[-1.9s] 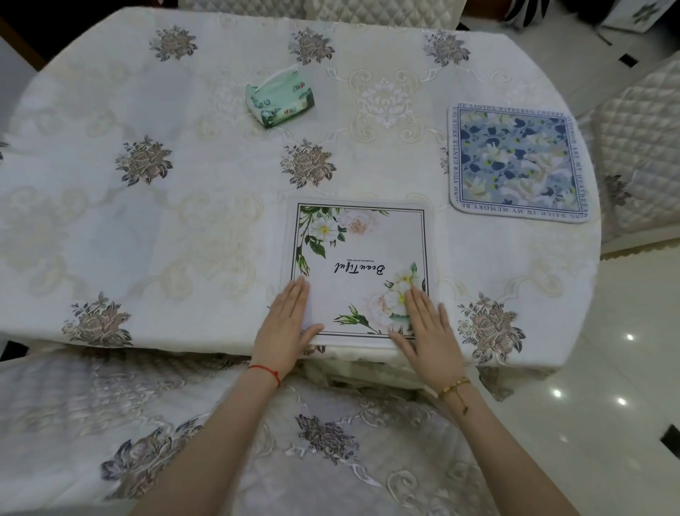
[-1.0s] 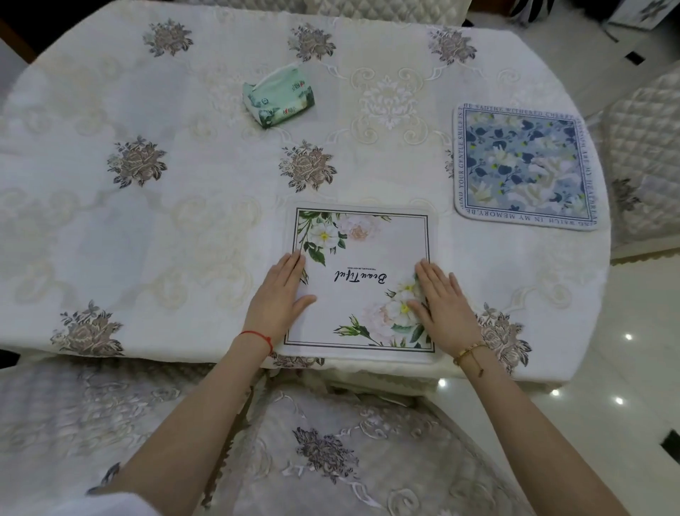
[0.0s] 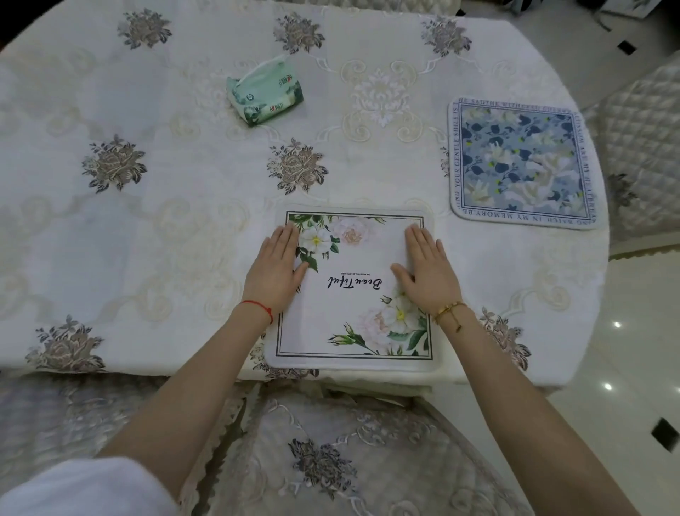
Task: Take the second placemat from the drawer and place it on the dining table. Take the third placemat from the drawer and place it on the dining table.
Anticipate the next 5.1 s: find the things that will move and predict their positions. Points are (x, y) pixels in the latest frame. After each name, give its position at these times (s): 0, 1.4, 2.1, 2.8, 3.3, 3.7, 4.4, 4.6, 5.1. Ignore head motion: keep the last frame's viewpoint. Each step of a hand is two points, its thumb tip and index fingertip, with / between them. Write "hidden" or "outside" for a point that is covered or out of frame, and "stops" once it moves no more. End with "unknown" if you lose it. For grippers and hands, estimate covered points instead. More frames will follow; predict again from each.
left hand: (304, 261)/(293, 229) outside outside outside outside outside outside outside outside
right hand: (395, 262)/(411, 229) outside outside outside outside outside outside outside outside

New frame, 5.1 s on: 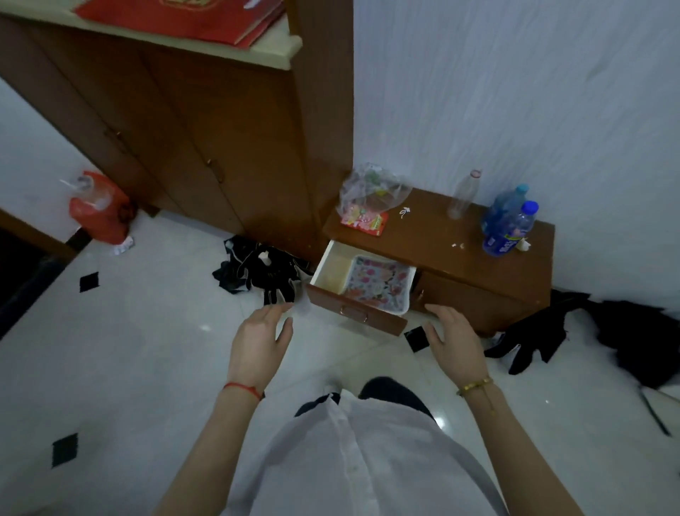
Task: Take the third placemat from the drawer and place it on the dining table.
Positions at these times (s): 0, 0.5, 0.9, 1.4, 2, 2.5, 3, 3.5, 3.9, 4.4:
pink floral placemat: (377, 284) (377, 284) (377, 284) (374, 284) (370, 283) (374, 255) (403, 231) (494, 312) outside outside
left hand: (286, 322)/(287, 307) (326, 243)/(327, 233) (343, 257)/(345, 252) (345, 287)/(341, 287) (339, 277)/(337, 273) (332, 246)/(333, 240) (354, 213)/(363, 201) (446, 260)/(462, 252) (584, 474)/(616, 480) outside
right hand: (427, 324)/(426, 308) (417, 264)/(418, 258) (403, 275)/(408, 269) (400, 283)/(407, 274) (400, 288)/(402, 284) (413, 272)/(418, 269) (445, 267)/(455, 262) (522, 392)/(541, 395) outside outside

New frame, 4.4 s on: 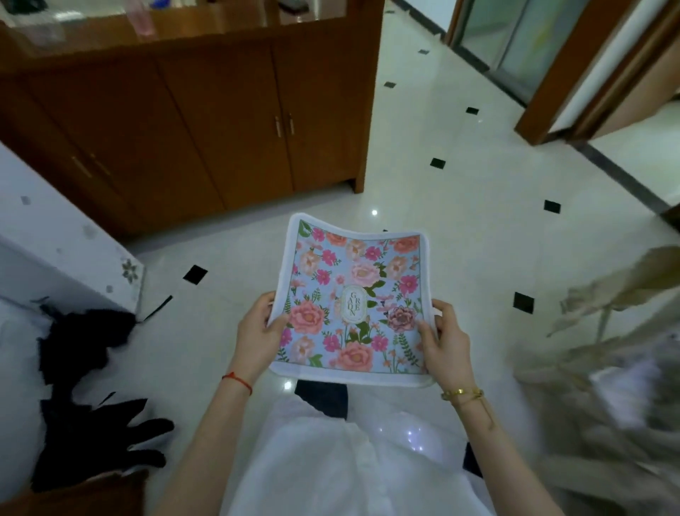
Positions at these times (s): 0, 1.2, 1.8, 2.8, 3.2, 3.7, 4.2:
pink floral placemat: (353, 303) (620, 116) outside outside outside outside outside
left hand: (287, 317)/(287, 297) (580, 96)/(586, 90) outside outside outside outside outside
right hand: (421, 321)/(427, 306) (661, 139)/(671, 136) outside outside outside outside outside

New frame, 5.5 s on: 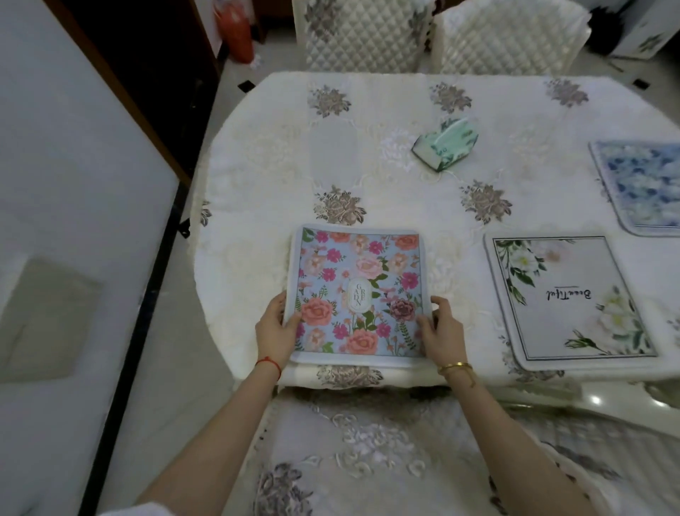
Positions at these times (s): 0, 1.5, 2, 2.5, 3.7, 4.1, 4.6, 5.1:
left hand: (299, 313)/(291, 294) (327, 259)/(315, 232) (343, 251)/(335, 225) (315, 264)/(299, 237) (321, 349)/(305, 314) (342, 345)/(325, 307) (318, 342)/(300, 304) (331, 286)/(319, 253)
right hand: (420, 317)/(427, 303) (388, 262)/(398, 235) (353, 254)/(358, 226) (400, 265)/(414, 240) (394, 352)/(403, 314) (364, 349)/(379, 309) (407, 340)/(421, 304) (364, 285)/(377, 251)

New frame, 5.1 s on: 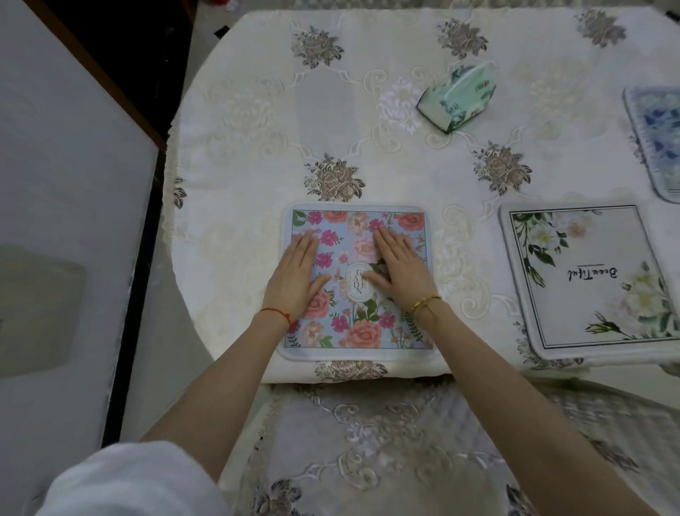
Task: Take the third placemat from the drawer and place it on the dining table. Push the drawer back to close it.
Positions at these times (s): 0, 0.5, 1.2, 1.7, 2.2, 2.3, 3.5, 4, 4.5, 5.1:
left hand: (328, 274)/(312, 236) (327, 251)/(319, 216) (305, 269)/(291, 236) (308, 324)/(293, 288) (343, 345)/(320, 304) (346, 346)/(319, 302) (299, 359)/(296, 327) (415, 385)/(421, 352) outside outside
right hand: (364, 271)/(379, 231) (369, 234)/(375, 206) (404, 264)/(417, 234) (410, 323)/(424, 286) (371, 346)/(391, 300) (371, 347)/(394, 301) (454, 355)/(460, 325) (608, 472)/(621, 443) outside outside

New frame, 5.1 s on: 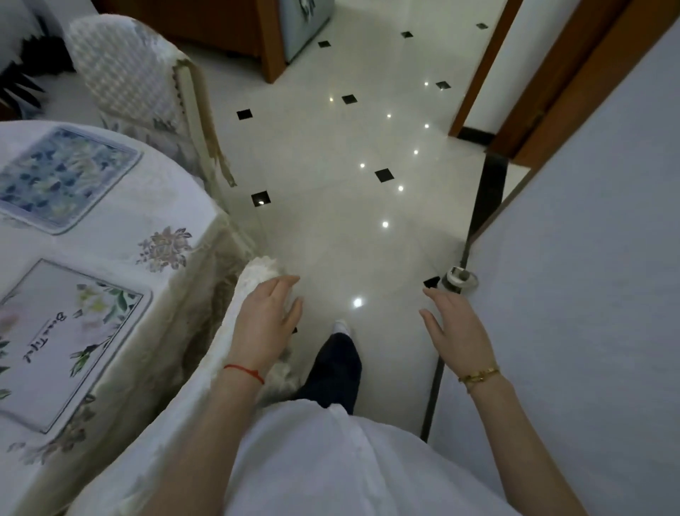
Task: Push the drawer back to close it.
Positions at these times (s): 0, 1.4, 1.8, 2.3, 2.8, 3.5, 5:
left hand: (298, 300)/(295, 280) (251, 31)/(242, 29) outside outside outside outside outside
right hand: (425, 313)/(426, 293) (311, 8)/(306, 5) outside outside outside outside outside

